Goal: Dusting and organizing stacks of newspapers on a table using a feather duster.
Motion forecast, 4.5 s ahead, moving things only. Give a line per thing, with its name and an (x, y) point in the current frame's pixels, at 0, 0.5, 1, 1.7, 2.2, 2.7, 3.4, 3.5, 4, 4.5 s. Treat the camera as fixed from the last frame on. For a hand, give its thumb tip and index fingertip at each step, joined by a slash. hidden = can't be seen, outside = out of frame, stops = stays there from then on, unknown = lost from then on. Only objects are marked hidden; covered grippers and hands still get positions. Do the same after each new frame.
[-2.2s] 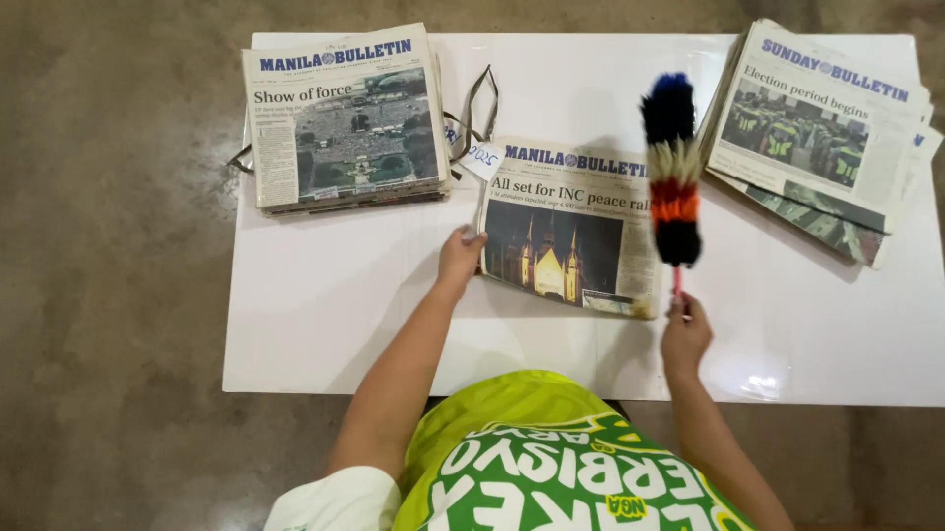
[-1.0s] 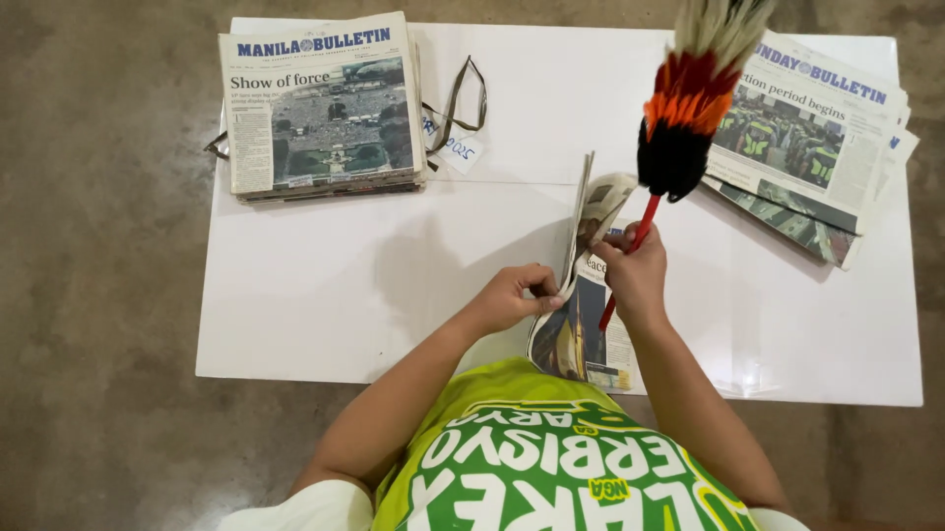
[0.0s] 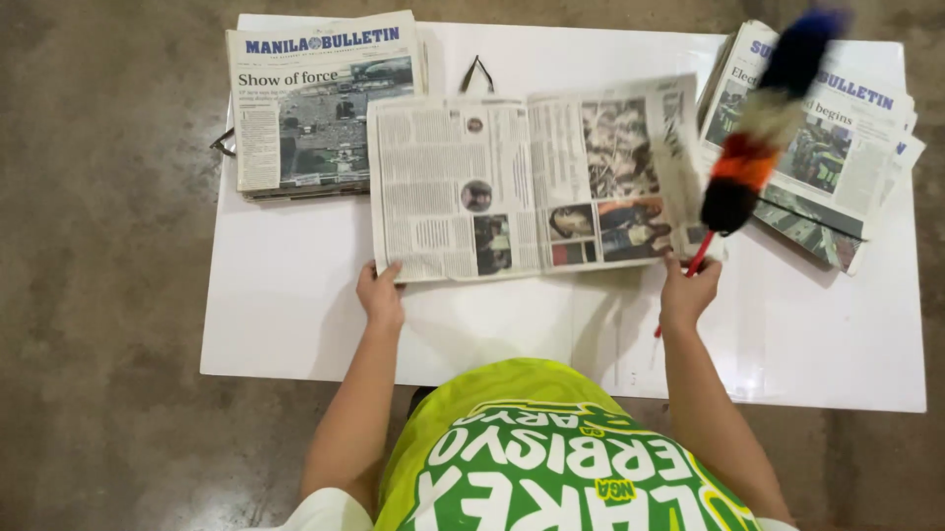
multicolored duster with red handle: (744, 159) (469, 252) (543, 215) (515, 250) (746, 175) (700, 170) (627, 179) (656, 178) (649, 217) (663, 219)
Manila Bulletin newspaper headlined "All set for INC peace rally": (534, 183) (532, 194) (539, 193) (536, 200) (541, 131) (549, 153) (546, 187) (541, 186) (547, 182) (546, 180)
left hand: (401, 260)/(383, 256) (393, 277)/(385, 269) (411, 273)/(383, 257) (386, 196)/(354, 185) (448, 106)/(445, 88) (557, 289)/(561, 282) (528, 331)/(534, 284) (527, 336)/(533, 286) (536, 329)/(541, 287) (590, 339)/(599, 285)
right hand: (668, 254)/(696, 259) (561, 324)/(539, 302) (598, 306)/(588, 292) (594, 320)/(577, 295) (709, 284)/(726, 259) (694, 265)/(681, 254) (656, 273)/(655, 243) (658, 269)/(674, 257) (585, 303)/(603, 308) (599, 286)/(605, 298)

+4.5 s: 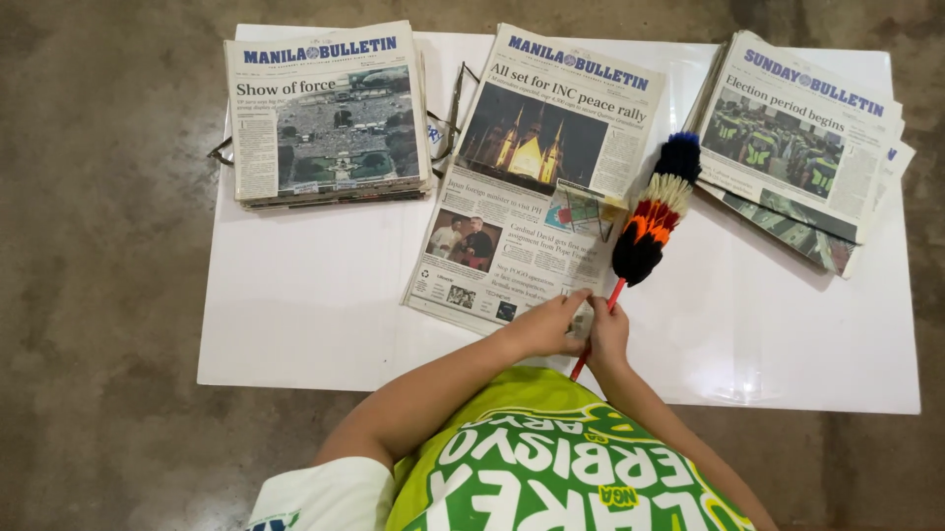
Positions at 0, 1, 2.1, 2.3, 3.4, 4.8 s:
multicolored duster with red handle: (651, 224) (629, 224) (628, 220) (633, 219) (672, 198) (657, 215)
Manila Bulletin newspaper headlined "All set for INC peace rally": (534, 189) (523, 192) (519, 200) (522, 195) (529, 195) (533, 192)
left hand: (582, 346)/(589, 292) (557, 325)/(552, 294) (533, 303)/(528, 304) (541, 299)/(530, 297) (566, 327)/(555, 320) (538, 257)/(536, 257)
right hand: (590, 293)/(596, 304) (578, 311)/(586, 315) (558, 302)/(577, 308) (560, 302)/(583, 309) (582, 290)/(609, 301) (603, 283)/(601, 304)

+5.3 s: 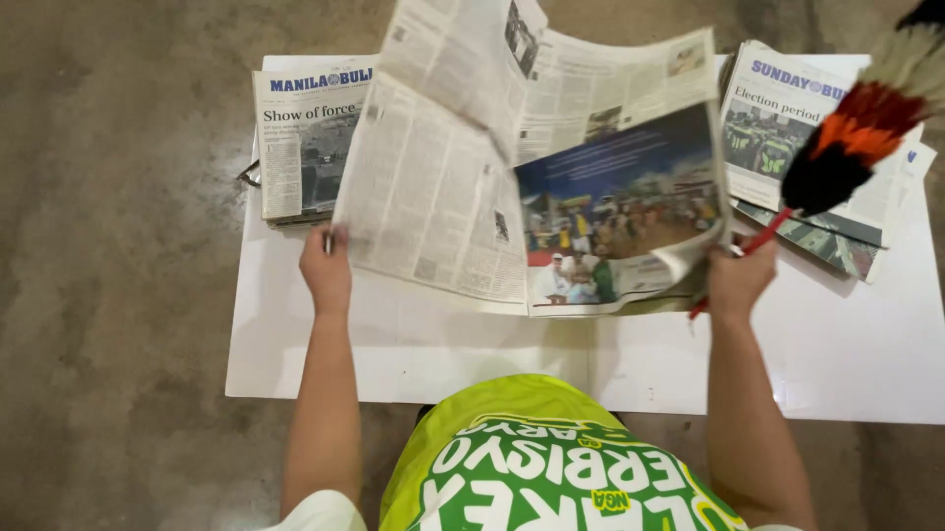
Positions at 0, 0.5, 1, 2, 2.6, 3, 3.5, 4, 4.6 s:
multicolored duster with red handle: (859, 130) (513, 224) (717, 155) (687, 204) (798, 175) (809, 150) (730, 106) (721, 142) (662, 154)
Manila Bulletin newspaper headlined "All set for INC peace rally": (524, 170) (534, 187) (536, 201) (530, 193) (524, 193) (523, 192) (526, 200) stops
left hand: (347, 230)/(341, 228) (385, 324)/(377, 319) (393, 335)/(385, 330) (393, 283)/(382, 277) (367, 252)/(333, 229) (509, 214)/(507, 194) (638, 238)/(616, 182) (403, 251)/(395, 256) (386, 288)/(380, 294)
right hand: (712, 245)/(741, 244) (563, 313)/(555, 292) (687, 249)/(690, 236) (688, 309)/(698, 303) (708, 296)/(731, 305) (741, 277)/(743, 296) (605, 283)/(646, 301) (665, 261)/(656, 261) (674, 260)/(678, 231)

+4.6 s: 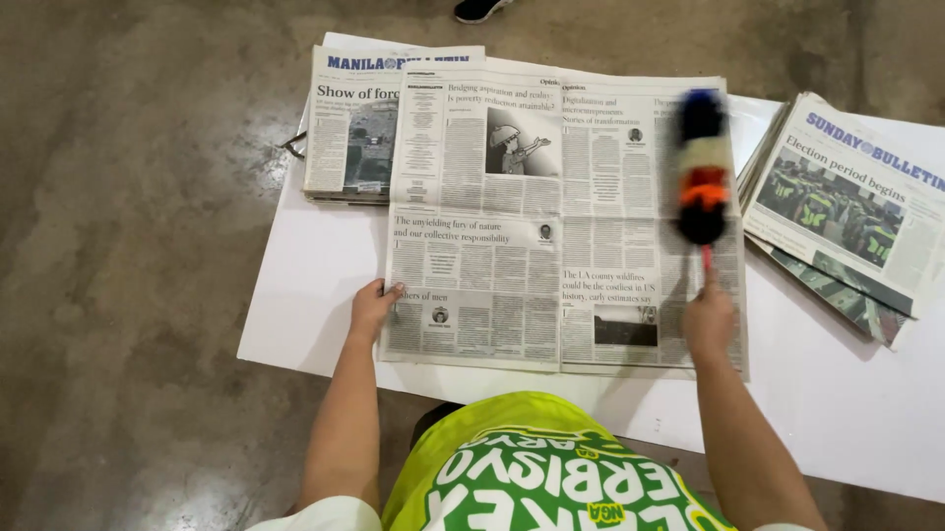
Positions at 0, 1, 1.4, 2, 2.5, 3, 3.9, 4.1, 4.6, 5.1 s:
multicolored duster with red handle: (703, 190) (579, 258) (740, 233) (744, 214) (741, 156) (648, 145) (703, 179) (592, 142) (736, 181) (642, 247)
left hand: (407, 287)/(399, 292) (404, 288)/(396, 294) (404, 282)/(395, 288) (399, 262)/(376, 244) (555, 237)/(552, 231) (540, 241)/(530, 242) (403, 297)/(392, 295) stops
right hand: (701, 297)/(709, 269) (639, 350)/(632, 318) (701, 335)/(721, 352) (744, 331)/(748, 340) (702, 274)/(715, 300) (612, 284)/(610, 294) (703, 281)/(709, 257) (606, 257)/(602, 253) (695, 280)/(702, 250) (674, 349)/(681, 320)

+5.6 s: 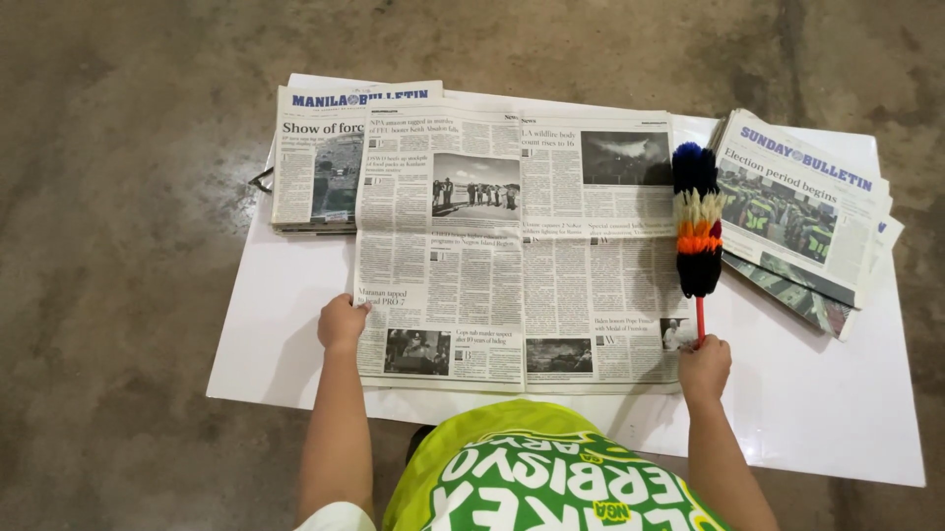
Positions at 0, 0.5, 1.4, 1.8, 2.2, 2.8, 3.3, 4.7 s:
multicolored duster with red handle: (698, 237) (756, 227) (662, 184) (530, 189) (629, 181) (619, 272) (493, 311) (699, 223)
left hand: (369, 306)/(355, 305) (379, 271)/(358, 253) (475, 265)/(460, 256) (381, 301)/(371, 304) (380, 308)/(368, 310) (371, 300)/(364, 306) stops
right hand: (683, 349)/(695, 348) (689, 336)/(705, 343) (619, 293)/(597, 295) (551, 313)/(539, 291) (642, 291)/(640, 269) (674, 373)/(669, 345) (599, 372)/(587, 359) (683, 349)/(688, 356)

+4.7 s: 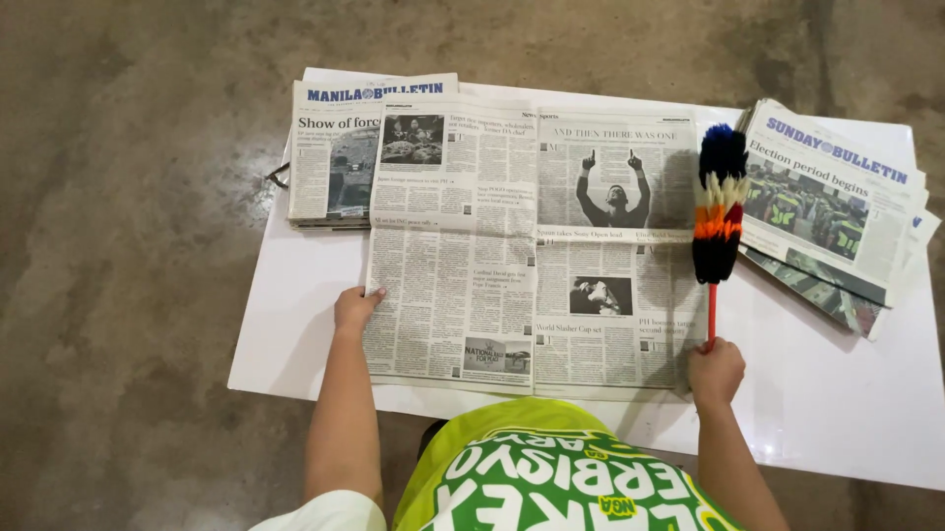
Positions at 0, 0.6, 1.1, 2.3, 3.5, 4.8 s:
multicolored duster with red handle: (718, 223) (720, 191) (529, 182) (670, 182) (682, 226) (713, 177)
Manila Bulletin newspaper headlined "All set for INC peace rally": (536, 239) (528, 240) (523, 248) (536, 248) (527, 244) (519, 251)
left hand: (385, 294)/(375, 298) (483, 263)/(475, 240) (543, 278)/(532, 262) (383, 303)/(368, 298) (370, 286)/(331, 267) (608, 316)/(602, 290)
right hand: (699, 350)/(703, 358) (707, 327)/(717, 353) (542, 332)/(566, 344) (668, 298)/(668, 278) (680, 347)/(695, 355) (586, 344)/(621, 348)

